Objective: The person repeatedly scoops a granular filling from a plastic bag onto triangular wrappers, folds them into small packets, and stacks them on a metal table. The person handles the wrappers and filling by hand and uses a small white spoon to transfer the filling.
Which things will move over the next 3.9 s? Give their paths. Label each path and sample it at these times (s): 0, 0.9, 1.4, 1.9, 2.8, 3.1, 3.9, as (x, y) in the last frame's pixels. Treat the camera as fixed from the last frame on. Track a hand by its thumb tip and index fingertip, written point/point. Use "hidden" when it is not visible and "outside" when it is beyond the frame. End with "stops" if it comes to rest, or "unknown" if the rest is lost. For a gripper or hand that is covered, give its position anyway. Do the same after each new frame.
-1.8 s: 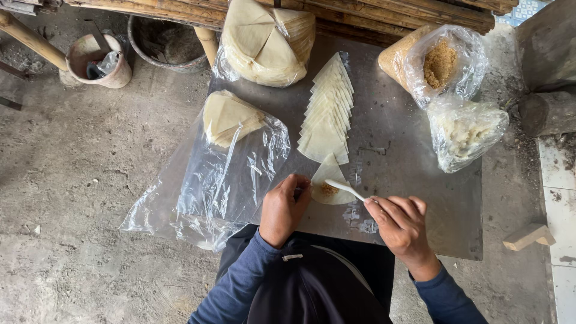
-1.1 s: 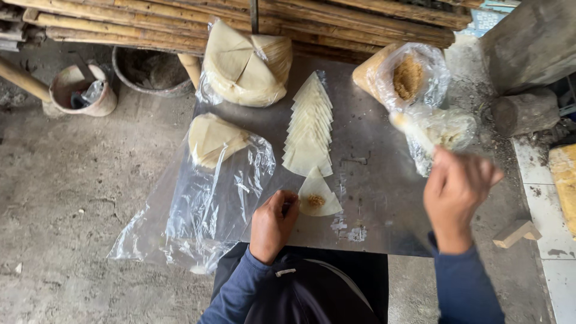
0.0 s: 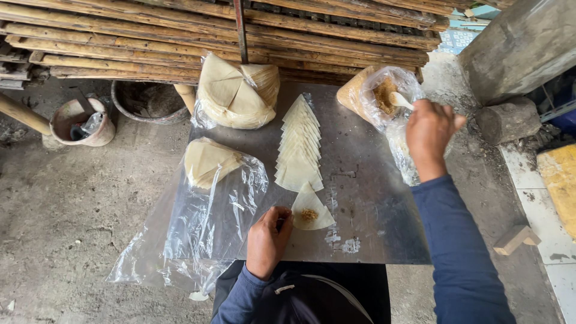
small white plastic spoon: (405, 103) (399, 104) (402, 103) (372, 156) (321, 207) (347, 190) (386, 109)
right hand: (417, 112)/(414, 110) (414, 112)/(412, 109) (419, 109)/(416, 105) (401, 171)/(398, 164) (349, 228)/(346, 221) (372, 209)/(374, 202) (383, 155)/(382, 146)

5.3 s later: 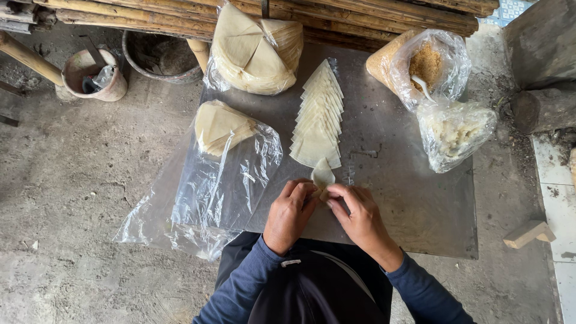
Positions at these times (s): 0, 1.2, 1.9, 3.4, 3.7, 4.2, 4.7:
left hand: (316, 200)/(314, 187) (317, 200)/(319, 188) (317, 191)/(318, 181) (316, 186)/(317, 177) (317, 185)/(315, 177) (317, 186)/(316, 177) (316, 182)/(312, 174)
right hand: (330, 202)/(330, 187) (329, 209)/(327, 194) (334, 193)/(329, 184) (323, 193)/(325, 184) (325, 190)/(325, 185) (326, 186)/(326, 180) (324, 184)/(327, 179)

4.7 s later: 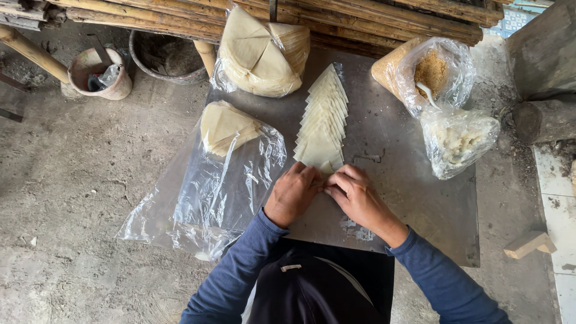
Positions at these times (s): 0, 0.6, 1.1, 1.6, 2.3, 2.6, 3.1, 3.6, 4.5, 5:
triangular pastry wrapper: (325, 176) (325, 174) (324, 172) (325, 170) (321, 193) (323, 182) (326, 179) (343, 229) hidden hidden
left hand: (319, 188)/(316, 179) (319, 178)/(317, 172) (320, 179)/(318, 173) (321, 175)/(320, 167) (315, 196)/(317, 180) (302, 186)/(302, 171) (303, 185)/(301, 170) (302, 187)/(302, 175) (304, 173)/(300, 165) (302, 159)/(296, 156)
right hand: (327, 189)/(330, 185) (329, 184)/(329, 178) (328, 184)/(329, 177) (331, 181)/(331, 169) (322, 215)/(329, 191) (318, 193)/(330, 156) (331, 187)/(330, 173) (356, 232)/(347, 227) (347, 267)/(339, 257) (325, 190)/(327, 175)

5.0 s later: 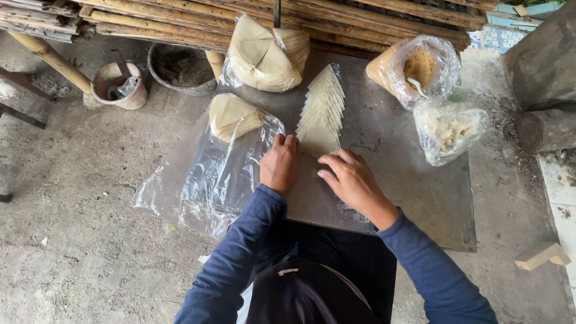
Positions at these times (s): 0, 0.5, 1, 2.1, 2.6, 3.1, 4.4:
small white plastic spoon: (418, 86) (418, 86) (418, 86) (418, 86) (420, 88) (424, 88) (410, 124)
triangular pastry wrapper: (319, 141) (311, 135) (346, 124) (333, 186) stops
left hand: (300, 148)/(295, 145) (308, 141)/(301, 139) (305, 151)/(302, 144) (314, 183)/(308, 177) stops
right hand: (320, 173)/(322, 159) (313, 151)/(315, 135) (356, 116)/(355, 113) (384, 149)/(386, 137) (428, 96)/(427, 89) (435, 94)/(431, 91) (437, 140)/(433, 132)

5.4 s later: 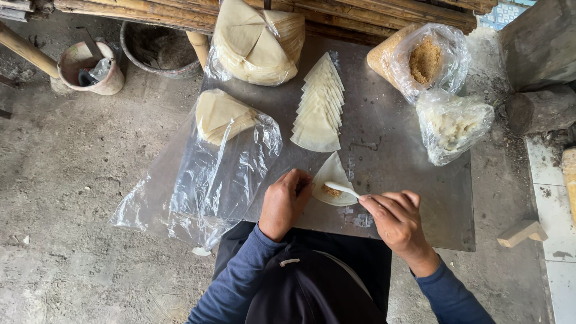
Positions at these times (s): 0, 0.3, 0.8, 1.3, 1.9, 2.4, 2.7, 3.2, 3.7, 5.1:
small white plastic spoon: (343, 189) (356, 176) (431, 72) (424, 74) stops
triangular pastry wrapper: (333, 184) (333, 184) (335, 185) (337, 184) (334, 182) (332, 176) (332, 177) (333, 177) (334, 174) (333, 169)
left hand: (311, 186)/(306, 178) (313, 187)/(307, 179) (314, 185)/(311, 180) (316, 187)/(319, 181) (323, 191)/(324, 176) (323, 195)/(324, 184) (321, 197)/(326, 187) (321, 199)/(328, 186) (330, 187)/(327, 181) (328, 182)/(325, 174)
right hand: (368, 205)/(362, 197) (377, 193)/(376, 185) (435, 90)/(436, 76) (360, 207)/(359, 194) (351, 198)/(345, 187) (336, 200)/(338, 189) (334, 204)/(333, 194) (337, 203)/(335, 190) (340, 187)/(339, 181) (336, 186)/(336, 180)

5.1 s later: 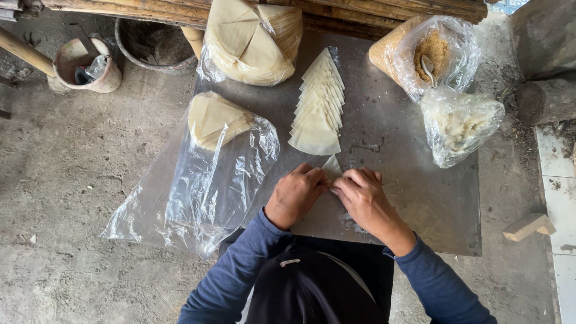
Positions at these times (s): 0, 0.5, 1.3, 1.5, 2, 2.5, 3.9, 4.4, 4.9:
triangular pastry wrapper: (331, 174) (330, 172) (329, 172) (330, 169) (328, 168) (325, 186) hidden hidden hidden
left hand: (325, 188)/(322, 179) (324, 180)/(319, 175) (323, 177)/(319, 171) (322, 176)/(321, 169) (315, 176)/(320, 165) (309, 196)/(319, 175) (294, 182)/(289, 168) (287, 154)/(284, 145) (295, 140)/(290, 137)
right hand: (334, 192)/(334, 186) (333, 187)/(333, 179) (335, 181)/(336, 172) (337, 178)/(336, 167) (335, 177)/(333, 167) (322, 202)/(332, 170) (335, 217)/(332, 221) (345, 274)/(337, 267) (307, 154)/(309, 136)

